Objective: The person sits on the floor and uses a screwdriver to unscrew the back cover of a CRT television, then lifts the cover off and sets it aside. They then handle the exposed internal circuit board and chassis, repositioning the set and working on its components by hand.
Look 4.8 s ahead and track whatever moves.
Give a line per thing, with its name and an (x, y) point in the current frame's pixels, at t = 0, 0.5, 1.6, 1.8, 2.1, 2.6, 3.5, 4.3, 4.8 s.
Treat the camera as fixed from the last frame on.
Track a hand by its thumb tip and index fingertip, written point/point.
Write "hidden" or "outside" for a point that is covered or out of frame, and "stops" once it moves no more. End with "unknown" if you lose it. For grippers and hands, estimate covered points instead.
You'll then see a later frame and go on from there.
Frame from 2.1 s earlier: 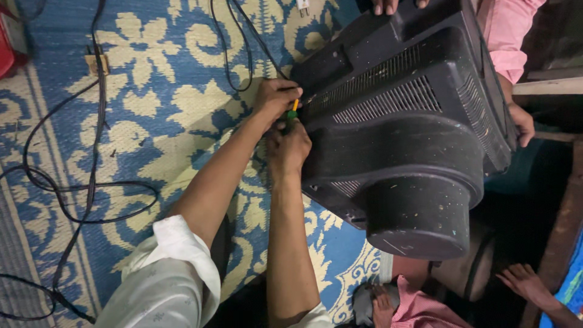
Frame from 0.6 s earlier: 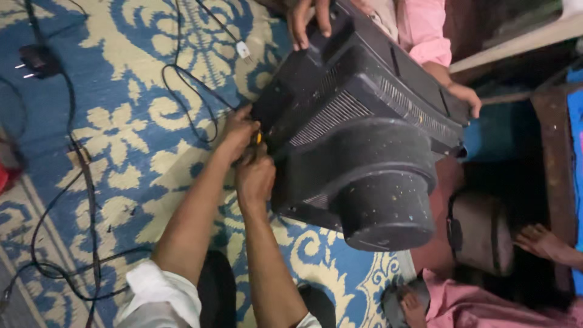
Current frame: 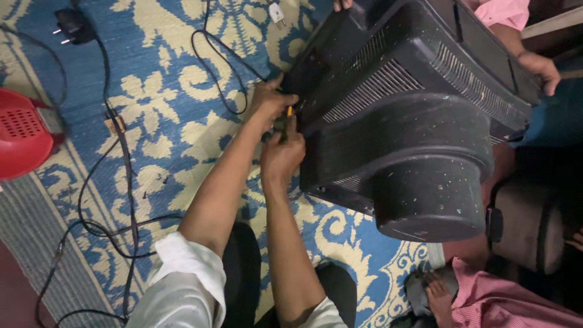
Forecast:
green and yellow screwdriver: (289, 118) (287, 122) (284, 124) (284, 124) (283, 124) (286, 122) (281, 123) (257, 161) (276, 179)
left hand: (302, 96)/(287, 65) (300, 97)/(291, 97) (293, 106)/(289, 105) (286, 104)/(291, 98) (289, 92)/(291, 86) (292, 89)/(292, 89) (284, 86)/(287, 86) (257, 118)/(256, 115) (174, 158)/(163, 150)
right hand: (290, 110)/(289, 100) (284, 119)/(287, 107) (284, 122)/(281, 118) (291, 126)/(278, 115) (290, 123)/(281, 114) (289, 116)/(278, 108) (285, 112)/(277, 108) (253, 175)/(260, 169) (275, 197)/(273, 189)

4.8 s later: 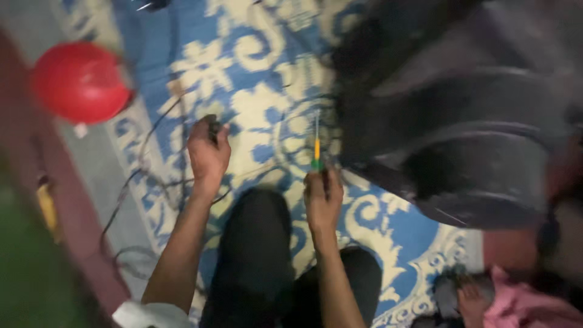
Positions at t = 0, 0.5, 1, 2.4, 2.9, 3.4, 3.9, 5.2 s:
green and yellow screwdriver: (317, 155) (387, 59) (381, 51) (439, 260) (542, 201) (560, 190) (558, 189) (426, 222)
left hand: (224, 125)/(215, 117) (373, 42)/(375, 36) (372, 39)/(371, 28) (264, 231)/(258, 194) (232, 216)/(240, 181) (245, 217)/(233, 176) (251, 212)/(238, 172) (277, 231)/(260, 190)
right hand: (314, 172)/(313, 164) (367, 81)/(372, 63) (360, 67)/(362, 53) (409, 256)/(404, 247) (466, 160)/(472, 153) (477, 150)/(474, 147) (480, 152)/(478, 147) (396, 215)/(393, 210)

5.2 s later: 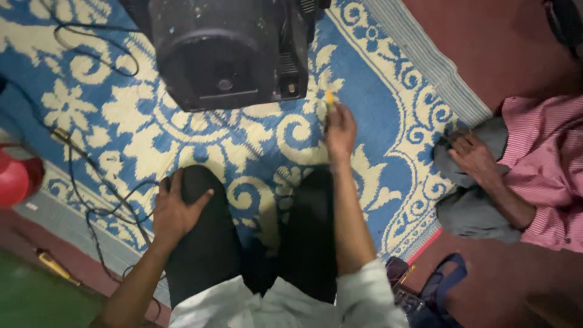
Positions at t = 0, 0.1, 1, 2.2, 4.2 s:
green and yellow screwdriver: (330, 102) (330, 127) (361, 224) (351, 258) hidden
black plastic TV back cover: (228, 41) (228, 41) (228, 41) (227, 20) (295, 151)
left hand: (212, 194)/(179, 170) (212, 192)/(178, 167) (220, 215)/(183, 190) outside unknown
right hand: (334, 113)/(330, 110) (329, 134)/(325, 131) (361, 203)/(359, 212) (280, 132)/(274, 120) (375, 233)/(360, 205)

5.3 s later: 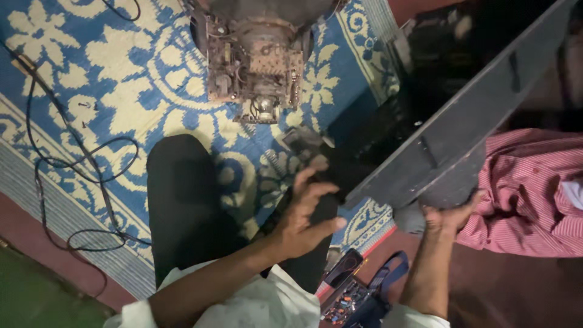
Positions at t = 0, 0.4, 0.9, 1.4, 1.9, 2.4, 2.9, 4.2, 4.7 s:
black plastic TV back cover: (446, 132) (481, 109) (462, 49) (425, 34) (422, 39) (422, 41) (426, 48) stops
left hand: (340, 223)/(333, 190) (389, 162)/(368, 112) (392, 104)/(363, 68) (315, 170)/(314, 164) (213, 187)/(182, 149) (208, 173)/(176, 142) (163, 170)/(154, 163) (172, 185)/(90, 173) (111, 180)/(79, 172)
right hand: (480, 192)/(464, 169) (556, 160)/(539, 131) (465, 133)/(461, 124) (446, 131)/(446, 125) (430, 112)/(434, 109) (407, 46)/(421, 35) (381, 203)/(394, 193) (358, 175)/(365, 158) (325, 152)/(330, 140)

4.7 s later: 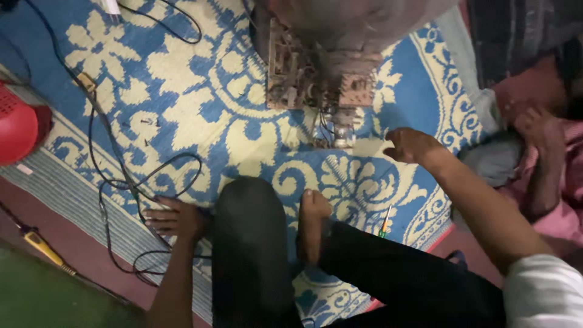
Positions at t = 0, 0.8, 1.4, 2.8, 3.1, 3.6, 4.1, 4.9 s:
dusty brown circuit board: (310, 71) (310, 71) (310, 71) (308, 103) (311, 101) (319, 111) (310, 121) (299, 113)
left hand: (166, 195)/(139, 191) (156, 208)/(138, 199) (188, 206)/(147, 199) (252, 134)/(257, 126) (260, 135)/(259, 131) (268, 140)/(272, 132) (242, 150)/(244, 144) (241, 149)/(239, 148)
right hand: (383, 153)/(385, 139) (366, 140)/(363, 125) (358, 107)/(356, 96) (342, 124)/(345, 115) (345, 123)/(348, 117) (351, 125)/(357, 115) (337, 144)/(346, 132) (331, 142)/(335, 130)

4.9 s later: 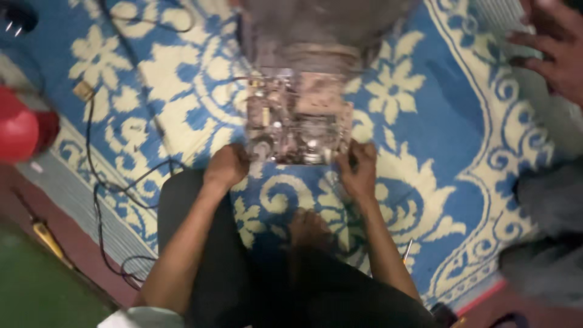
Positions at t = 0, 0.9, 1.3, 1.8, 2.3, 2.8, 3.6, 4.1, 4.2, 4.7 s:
CRT television with picture tube and maroon front frame: (320, 13) (320, 13) (320, 13) outside outside outside (321, 51) hidden hidden hidden
left hand: (242, 160)/(242, 159) (243, 145)/(252, 135) (235, 141)/(239, 130) (186, 164)/(168, 150) (200, 173)/(181, 164) (207, 174)/(189, 164) (203, 181)/(186, 168) (256, 169)/(239, 145) (257, 170)/(244, 151) (252, 158)/(252, 144)
right hand: (339, 157)/(344, 144) (331, 161)/(341, 161) (334, 157)/(341, 153) outside outside outside (488, 20)/outside (358, 180)/(366, 168) (351, 180)/(357, 166) (340, 164)/(348, 164)

